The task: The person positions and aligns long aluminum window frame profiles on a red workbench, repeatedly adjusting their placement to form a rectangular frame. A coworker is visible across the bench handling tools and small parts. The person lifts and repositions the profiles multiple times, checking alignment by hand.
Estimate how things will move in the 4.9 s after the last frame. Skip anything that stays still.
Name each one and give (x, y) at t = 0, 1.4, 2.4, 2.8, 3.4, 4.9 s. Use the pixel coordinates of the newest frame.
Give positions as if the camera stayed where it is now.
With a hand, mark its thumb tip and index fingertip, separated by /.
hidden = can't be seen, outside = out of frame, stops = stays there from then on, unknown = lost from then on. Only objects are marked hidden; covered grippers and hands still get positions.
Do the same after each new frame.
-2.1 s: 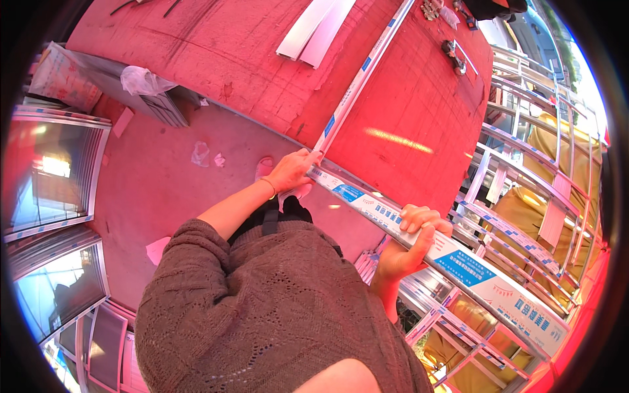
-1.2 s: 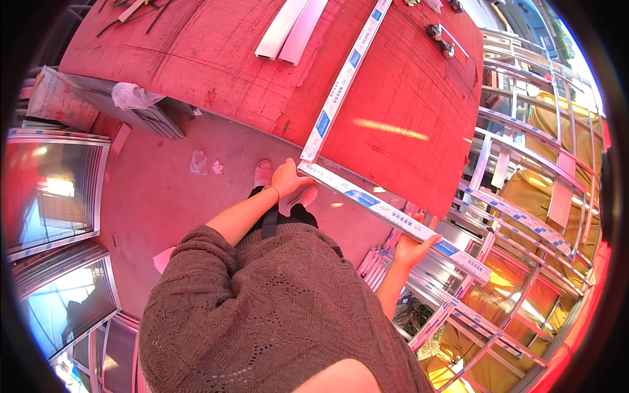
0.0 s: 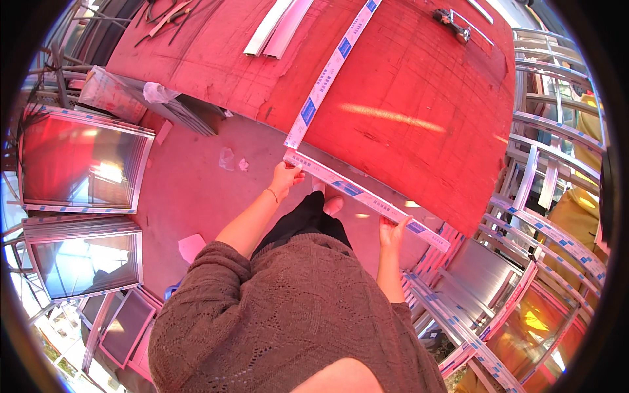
short aluminum profile with blue-printed film: (369, 199) (365, 192) (368, 181) (370, 178) (376, 157) (378, 174)
long aluminum profile with blue-printed film: (344, 47) (358, 27) (335, 48) (336, 46) stops
left hand: (300, 165)/(299, 164) (294, 128)/(288, 116) (318, 103)/(321, 76) unknown
right hand: (412, 216)/(399, 207) (378, 195)/(374, 193) (346, 175)/(341, 170) (347, 181)/(344, 164) (333, 173)/(330, 163) (322, 162)/(336, 147)

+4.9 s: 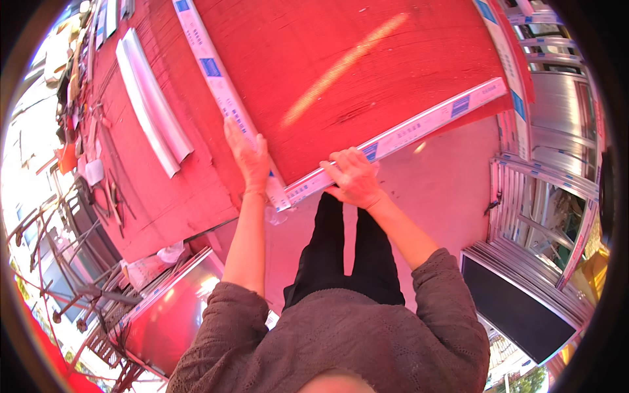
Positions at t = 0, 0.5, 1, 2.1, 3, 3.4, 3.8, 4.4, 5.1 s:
short aluminum profile with blue-printed film: (393, 140) (398, 132) (400, 131) (392, 118) (391, 117) stops
long aluminum profile with blue-printed film: (210, 68) (192, 30) (188, 21) (184, 15) (183, 17) (185, 17) (183, 19) (183, 24) (184, 25)
left hand: (257, 138)/(229, 119) (257, 135)/(230, 118) (289, 165)/(251, 155) (299, 178)/(259, 170) (295, 175)/(255, 169) (301, 169)/(255, 167) (300, 170)/(254, 167) (304, 170)/(254, 165) (302, 167)/(263, 164)
right hand: (330, 187)/(326, 164) (328, 185)/(324, 160) (401, 143)/(405, 113) (424, 118)/(427, 98) (419, 117)/(424, 100) (433, 112)/(435, 96) (433, 108)/(432, 98) (432, 113)/(432, 99) (430, 116)/(434, 98)

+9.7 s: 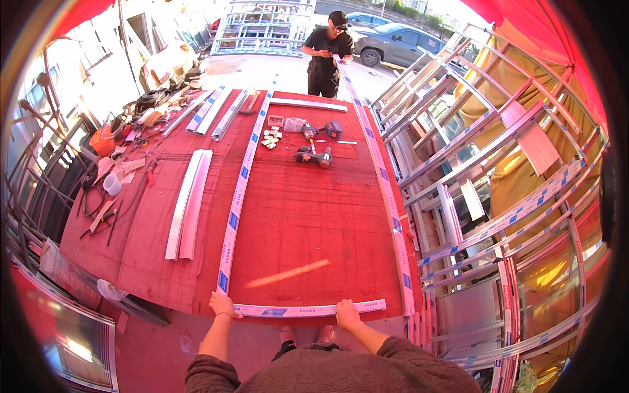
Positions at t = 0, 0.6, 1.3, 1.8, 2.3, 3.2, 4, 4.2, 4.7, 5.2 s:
right hand: (339, 314)/(340, 308) (333, 319)/(340, 307) (332, 321)/(342, 303) (330, 324)/(341, 303) stops

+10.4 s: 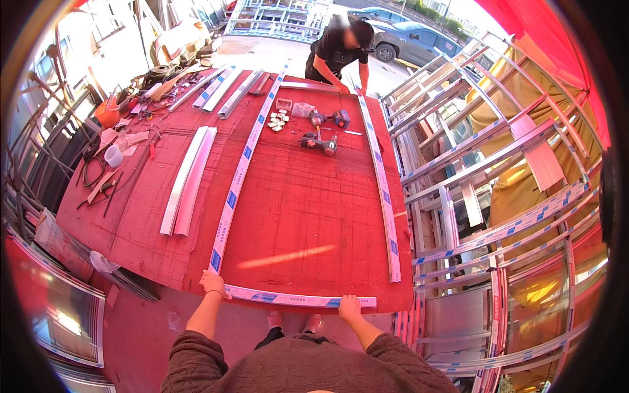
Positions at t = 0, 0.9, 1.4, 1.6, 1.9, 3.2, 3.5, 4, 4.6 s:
long aluminum profile with blue-printed film: (243, 166) (242, 167) (243, 166) (246, 166) (246, 165) (250, 158) (249, 158) (251, 153) (252, 153)
left hand: (228, 297)/(203, 271) (231, 299)/(206, 271) (230, 299)/(205, 270) (229, 298)/(205, 269) (228, 298)/(204, 270) (226, 286)/(204, 263) (226, 285)/(205, 263) (228, 280)/(207, 256) (229, 278)/(208, 255)

